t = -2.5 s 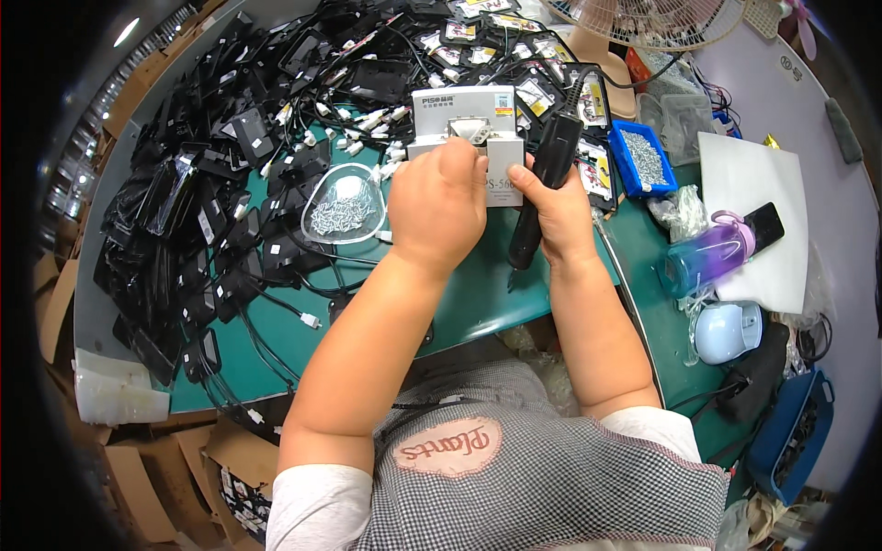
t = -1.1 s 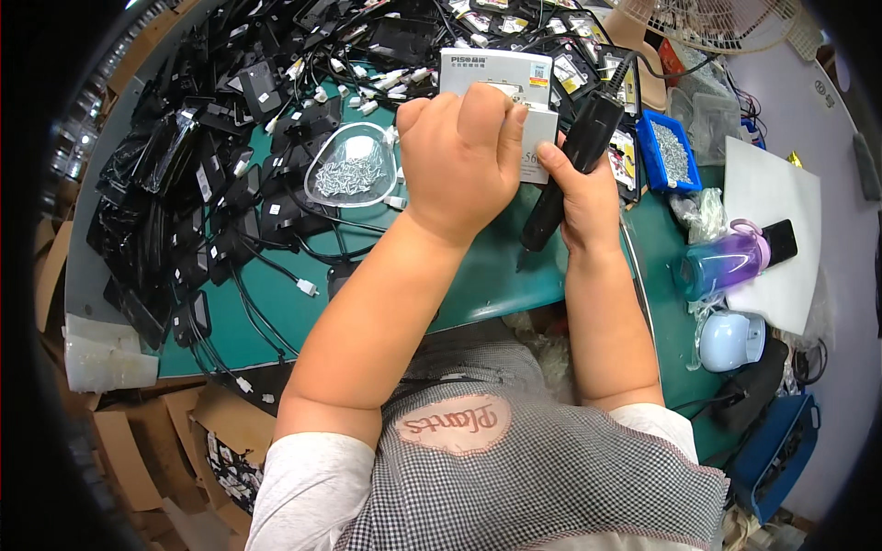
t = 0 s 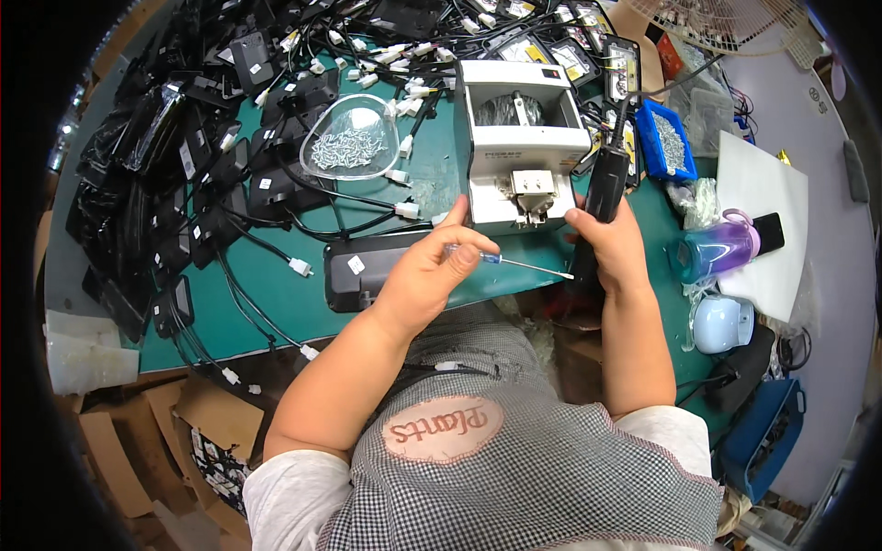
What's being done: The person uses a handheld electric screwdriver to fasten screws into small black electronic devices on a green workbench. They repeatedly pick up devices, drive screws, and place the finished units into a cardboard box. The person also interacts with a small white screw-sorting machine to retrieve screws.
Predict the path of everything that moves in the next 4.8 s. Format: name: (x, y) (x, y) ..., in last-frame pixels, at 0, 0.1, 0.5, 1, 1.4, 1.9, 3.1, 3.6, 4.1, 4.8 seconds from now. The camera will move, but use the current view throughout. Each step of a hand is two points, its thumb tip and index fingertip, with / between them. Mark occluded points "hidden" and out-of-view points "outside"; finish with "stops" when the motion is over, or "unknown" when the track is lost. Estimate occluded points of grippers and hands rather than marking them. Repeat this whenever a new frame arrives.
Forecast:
white and black screw feeder machine: (518, 145) (517, 143) (521, 158) (525, 169) (530, 176) (534, 180) (526, 158) (532, 153) (546, 152) (526, 155)
black electric screwdriver: (601, 207) (597, 208) (605, 223) (612, 201) (605, 194) (601, 207) (592, 208) (604, 203) (615, 236) (608, 203)
small blue-handled screwdriver: (499, 259) (497, 258) (487, 271) (353, 244) (304, 246) (301, 239) (229, 274) (207, 291) (202, 295) (184, 327)
left hand: (470, 244)/(491, 246) (470, 250)/(489, 251) (458, 266)/(473, 261) (318, 253)/(331, 240) (276, 258)/(285, 244) (283, 256)/(281, 236) (214, 303)/(225, 284) (196, 320)/(212, 302) (198, 321)/(211, 315) (188, 340)/(196, 335)
right hand: (568, 211)/(580, 190) (569, 215)/(582, 193) (573, 229)/(587, 203) (594, 195)/(593, 190) (594, 185)/(585, 186) (592, 183)/(581, 184) (589, 167)/(582, 175) (607, 164)/(591, 170) (618, 168)/(602, 164) (623, 160)/(607, 167)

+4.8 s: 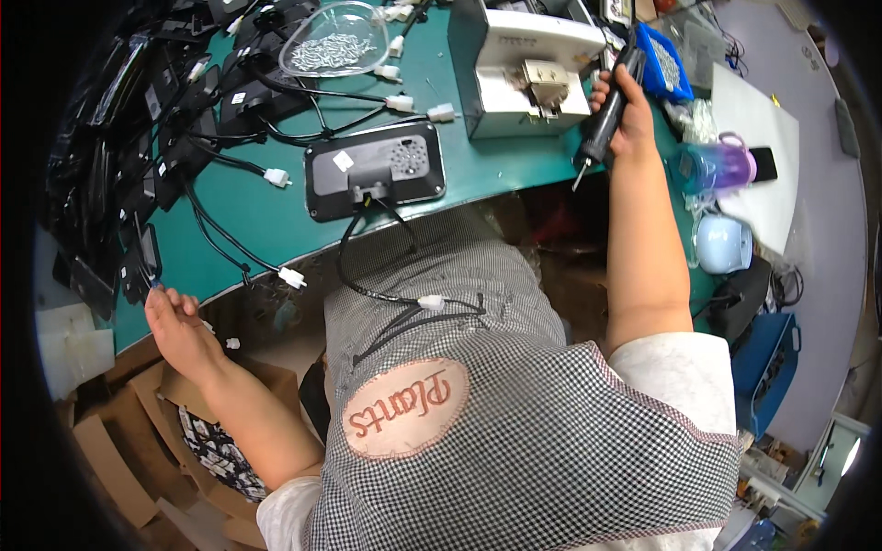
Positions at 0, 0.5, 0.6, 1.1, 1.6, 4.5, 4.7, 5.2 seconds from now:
white and black screw feeder machine: (524, 58) (524, 88) stops
black electric screwdriver: (609, 110) (624, 136) (653, 137) (710, 141) (699, 139) (715, 133) (691, 114) (671, 94)
small blue-handled screwdriver: (149, 280) (157, 277) (158, 271) (165, 256) (172, 254) hidden hidden hidden
left hand: (154, 294)/(162, 288) (159, 294)/(168, 288) (159, 290)/(167, 285) (165, 274)/(173, 267) (172, 276)/(180, 271) (367, 221)/(375, 160) (364, 221)/(375, 163) (356, 222)/(370, 163)
right hand: (625, 69)/(607, 76) (674, 57)/(637, 58) (725, 63)/(680, 47) (783, 223)/(750, 103) (693, 217)/(709, 90) (808, 240)/(778, 91) (780, 204)/(735, 66) (750, 156)/(697, 43)

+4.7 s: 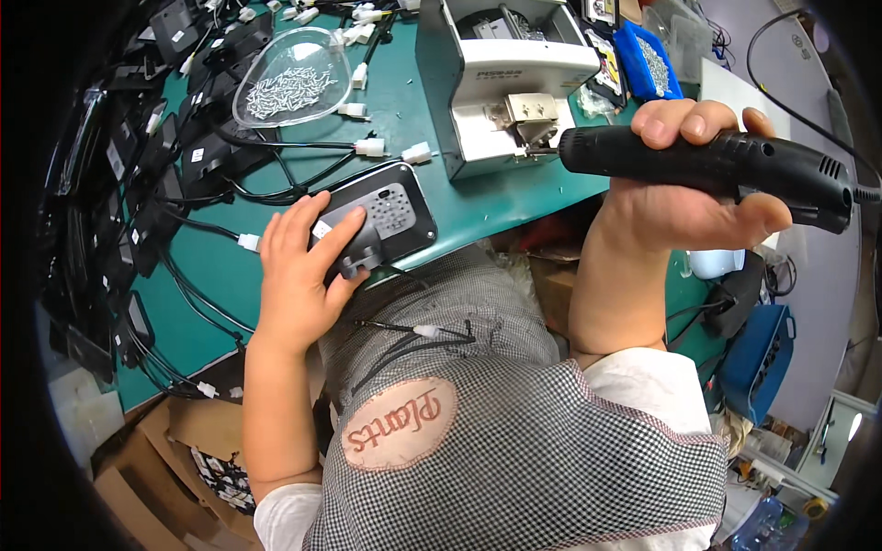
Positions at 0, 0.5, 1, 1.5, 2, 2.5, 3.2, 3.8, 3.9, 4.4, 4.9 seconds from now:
black electric screwdriver: (703, 165) (684, 145) (615, 190) (370, 265) (255, 290) (260, 271) (621, 167) (521, 18) (481, 25) (344, 145) (281, 206)
black electronic device with cables: (369, 220) (374, 218) (344, 236) (315, 245) (304, 245) (301, 242) (349, 223) (313, 548) outside outside outside
left hand: (355, 275)/(358, 216) (347, 276)/(353, 217) (345, 283)/(339, 216) (321, 280)/(302, 218) (330, 270)/(308, 215) (335, 273)/(313, 215) (394, 260)/(365, 266) (322, 541)/(323, 539) outside/(347, 550) outside (411, 544)/(416, 545)
right hand: (786, 268)/(755, 110) (764, 223)/(716, 81) (768, 281)/(674, 87) (597, 387)/(280, 161) (331, 390)/(221, 226) (290, 354)/(243, 193) (795, 272)/(710, 63) outside (661, 11)/outside (225, 58)/outside (117, 214)/(147, 99)

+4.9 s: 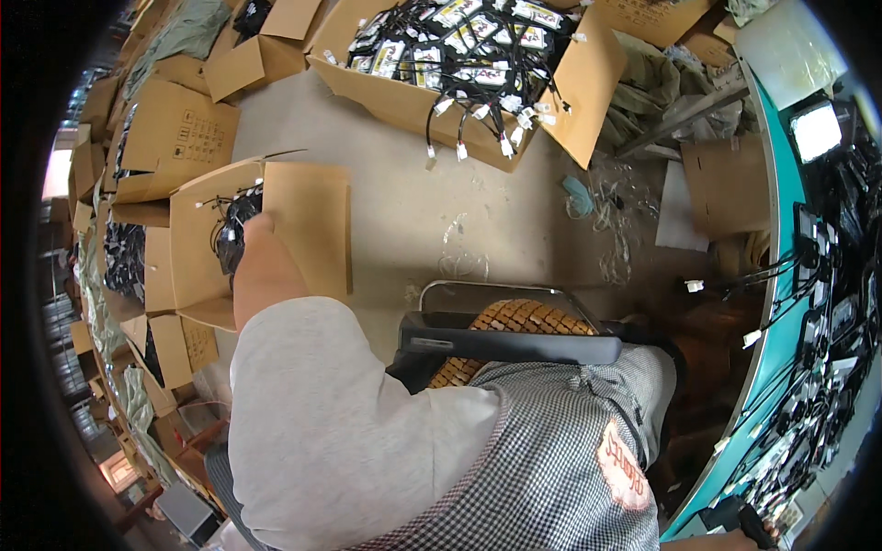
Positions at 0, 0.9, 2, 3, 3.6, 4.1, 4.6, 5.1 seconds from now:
black electric screwdriver: (754, 528) outside (715, 548) outside outside outside outside outside
black electronic device with cables: hidden hidden hidden (783, 409) (783, 427) (815, 433) (722, 481) (710, 488)
open cardboard box of black devices: (259, 241) (281, 227) (444, 216) (691, 398) (691, 398) (691, 398) hidden hidden
left hand: (267, 221)/(260, 221) (303, 235)/(301, 237) (536, 245)/(512, 237) (775, 398)/(791, 403) (773, 412)/(795, 422) (793, 445)/(809, 423) (716, 465)/(732, 483) (697, 474)/(717, 493)
right hand: (775, 544)/(786, 528) outside outside outside outside outside outside outside

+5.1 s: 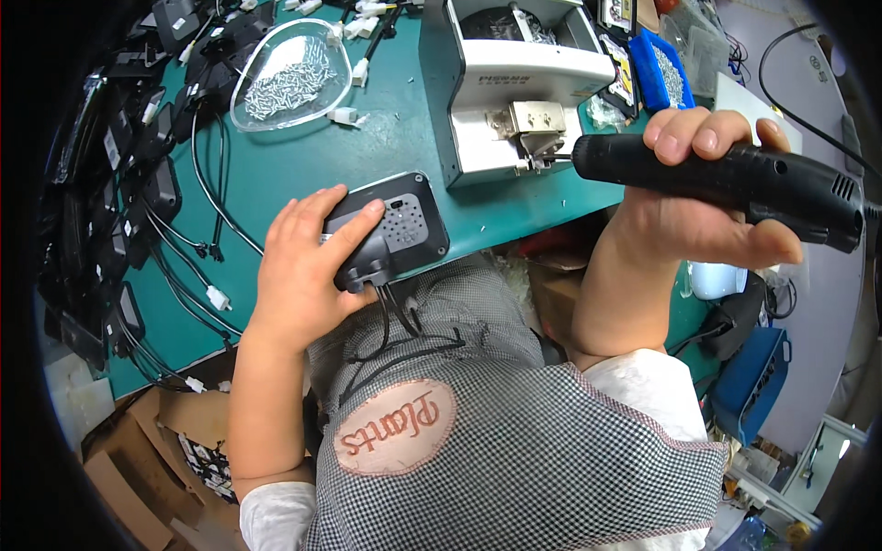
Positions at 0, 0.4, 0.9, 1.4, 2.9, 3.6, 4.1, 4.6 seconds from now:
black electric screwdriver: (717, 176) (699, 165) (596, 193) (543, 160) (624, 232) (516, 153) (411, 136) (475, 110)
black electronic device with cables: (379, 230) (380, 233) (375, 239) (370, 243) (295, 259) (346, 253) (355, 252) (362, 248)
left hand: (360, 292)/(379, 209) (357, 294)/(377, 209) (360, 297)/(374, 219) (353, 302)/(365, 223) (390, 276)/(413, 296) (374, 320)/(345, 248) (373, 322)/(355, 251) (360, 304)/(353, 247)
right hand: (788, 296)/(776, 120) (783, 284)/(749, 99) (721, 323)/(637, 90) (683, 269)/(550, 62) (805, 328)/(758, 153) (645, 275)/(524, 58) (370, 241)/(378, 53) (419, 194)/(428, 64)

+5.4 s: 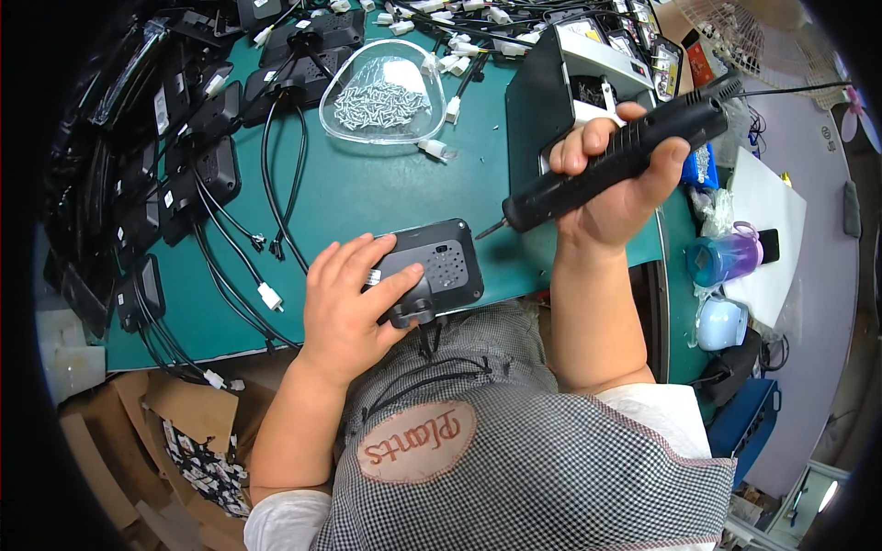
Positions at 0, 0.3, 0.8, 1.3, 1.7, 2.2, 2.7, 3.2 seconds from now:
white and black screw feeder machine: (572, 90) (566, 76) (580, 109) stops
black electric screwdriver: (617, 160) (613, 100) (753, 170) (717, 159) (687, 177) (645, 245) (637, 257) (615, 269)
black electronic device with cables: (419, 270) (421, 271) (436, 253) (454, 241) (453, 241) stops
left hand: (404, 320)/(415, 271) (404, 320)/(418, 269) (410, 302)/(440, 249) (432, 294)/(459, 233) (431, 291)/(460, 231) (424, 284)/(460, 231) stops
right hand: (694, 159)/(627, 109) (683, 85)/(619, 56) (825, 233)/(788, 137) (779, 198)/(739, 121) (774, 238)/(714, 114) (707, 339)/(658, 182) (702, 358)/(666, 198) (637, 377)/(611, 226)

